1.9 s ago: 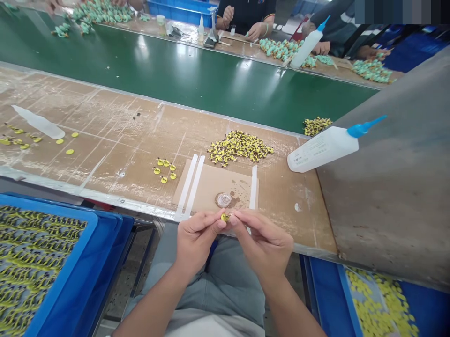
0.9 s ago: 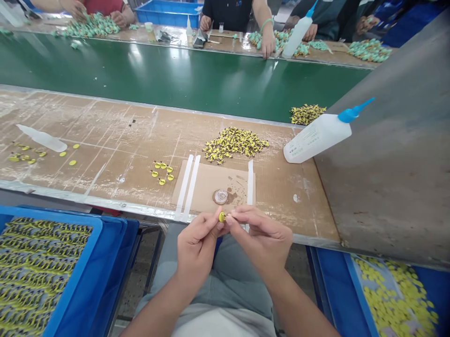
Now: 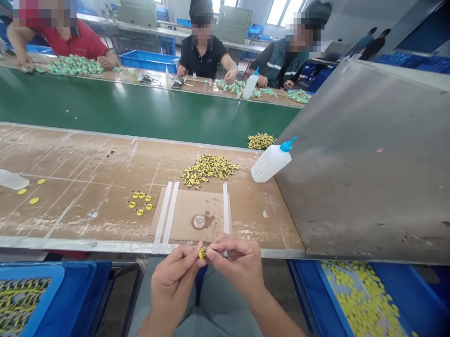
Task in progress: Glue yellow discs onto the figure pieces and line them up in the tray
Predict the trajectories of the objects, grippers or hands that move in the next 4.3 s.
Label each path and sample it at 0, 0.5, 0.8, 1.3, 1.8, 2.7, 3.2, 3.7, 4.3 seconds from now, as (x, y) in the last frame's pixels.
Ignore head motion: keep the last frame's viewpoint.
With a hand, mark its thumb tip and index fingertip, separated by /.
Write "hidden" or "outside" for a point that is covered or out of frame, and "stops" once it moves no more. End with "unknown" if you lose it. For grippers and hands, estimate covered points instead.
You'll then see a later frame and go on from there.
yellow-black figure with disc base: (202, 254) (174, 250) (158, 251) (155, 223) (131, 206) (59, 180) (80, 179) (87, 164) hidden
heap of yellow-black figure pieces: (261, 141) (261, 141) (261, 141) (261, 141) (261, 141) (261, 141) (261, 141) (261, 141) (230, 136)
left hand: (201, 264)/(204, 245) (189, 254)/(194, 236) (183, 252)/(188, 234) (177, 238)/(182, 223) (161, 231)/(161, 217) (49, 217)/(41, 197) unknown
right hand: (208, 252)/(211, 252) (196, 241)/(200, 241) (189, 239)/(192, 238) (182, 228)/(185, 225) (168, 222)/(171, 218) (109, 198)/(109, 197) (115, 193)/(119, 193) (198, 133)/(205, 130) (244, 126)/(252, 132)

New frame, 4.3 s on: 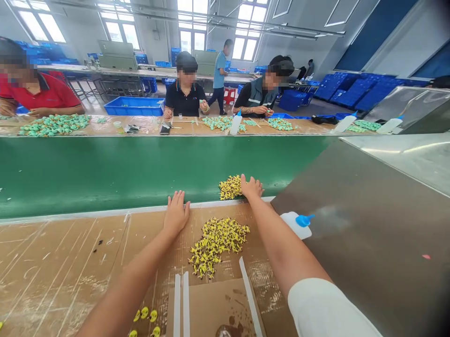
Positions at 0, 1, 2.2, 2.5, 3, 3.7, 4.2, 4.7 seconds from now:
heap of yellow-black figure pieces: (231, 187) (224, 188) (224, 211) (224, 213) (225, 225) (224, 222) (222, 234) (222, 232)
left hand: (189, 203)/(186, 193) (218, 180)/(217, 175) (214, 200)/(217, 195) (214, 195)/(218, 197) (214, 203)/(213, 195) (220, 197)/(223, 191) (226, 211)/(229, 214) (208, 208)/(206, 204)
right hand: (243, 175)/(251, 178) (221, 173)/(220, 179) (223, 184)/(222, 186) (218, 193)/(221, 202) (235, 195)/(237, 192) (231, 197)/(227, 196) (226, 211)/(219, 209) (248, 227)/(238, 217)

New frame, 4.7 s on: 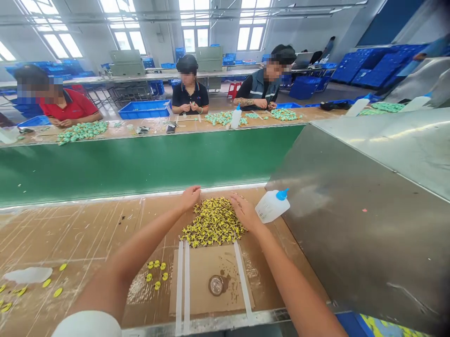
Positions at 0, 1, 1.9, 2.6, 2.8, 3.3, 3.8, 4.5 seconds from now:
bunch of figures with yellow disc bases: (157, 273) (157, 273) (156, 271) (149, 269) (144, 268) (133, 264) (122, 260) (108, 336)
yellow-black figure with disc base: hidden hidden hidden (148, 277) (151, 267) (155, 267) (150, 271) (111, 323)
left hand: (204, 192)/(203, 190) (157, 294)/(120, 275) (159, 284)/(159, 265) (150, 279)/(150, 274) (148, 270)/(148, 272) (144, 251)/(146, 250) (107, 255)/(117, 252) (88, 325)/(101, 308)
right hand: (233, 203)/(228, 197) (251, 329)/(243, 315) (156, 277)/(149, 275) (146, 274)/(153, 267) (151, 266)/(158, 259) (153, 264)/(159, 256) (148, 269)/(154, 263) (108, 316)/(118, 303)

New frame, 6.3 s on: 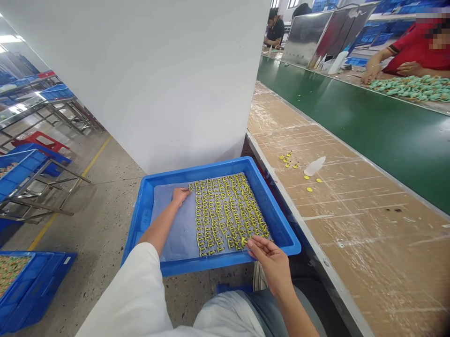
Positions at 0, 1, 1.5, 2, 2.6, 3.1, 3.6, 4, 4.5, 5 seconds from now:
bunch of figures with yellow disc bases: (187, 192) (186, 199) (187, 193) (187, 197) (187, 203) (190, 203) (190, 202) (188, 204) (190, 203) (185, 206)
left hand: (190, 186)/(189, 186) (192, 196)/(191, 196) (188, 188)/(188, 188) unknown
right hand: (250, 243)/(252, 237) (234, 234)/(231, 230) (234, 236)/(231, 233) (234, 237)/(230, 234) (234, 239)/(231, 236) stops

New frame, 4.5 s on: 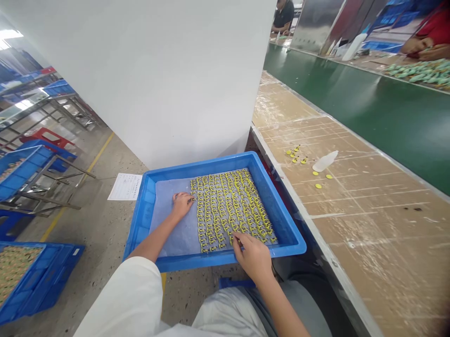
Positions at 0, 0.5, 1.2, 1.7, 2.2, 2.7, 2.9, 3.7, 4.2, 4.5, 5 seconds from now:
left hand: (194, 201)/(193, 197) (185, 199)/(184, 194) (192, 201)/(191, 198) (190, 205)/(188, 202) (193, 203)/(192, 200) (194, 205)/(192, 202) (193, 201)/(191, 199) (188, 208)/(187, 206) (190, 207)/(190, 205) stops

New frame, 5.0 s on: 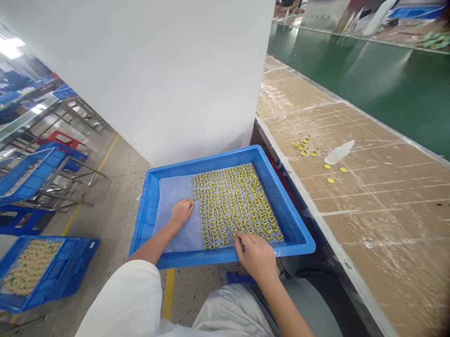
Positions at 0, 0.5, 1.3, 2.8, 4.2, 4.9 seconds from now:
bunch of figures with yellow disc bases: (195, 200) (193, 201) (191, 209) (195, 199) stops
left hand: (195, 205)/(193, 203) (191, 203)/(190, 198) (189, 212)/(188, 209) (196, 197)/(195, 196) (194, 201)/(193, 199) (192, 197)/(190, 195)

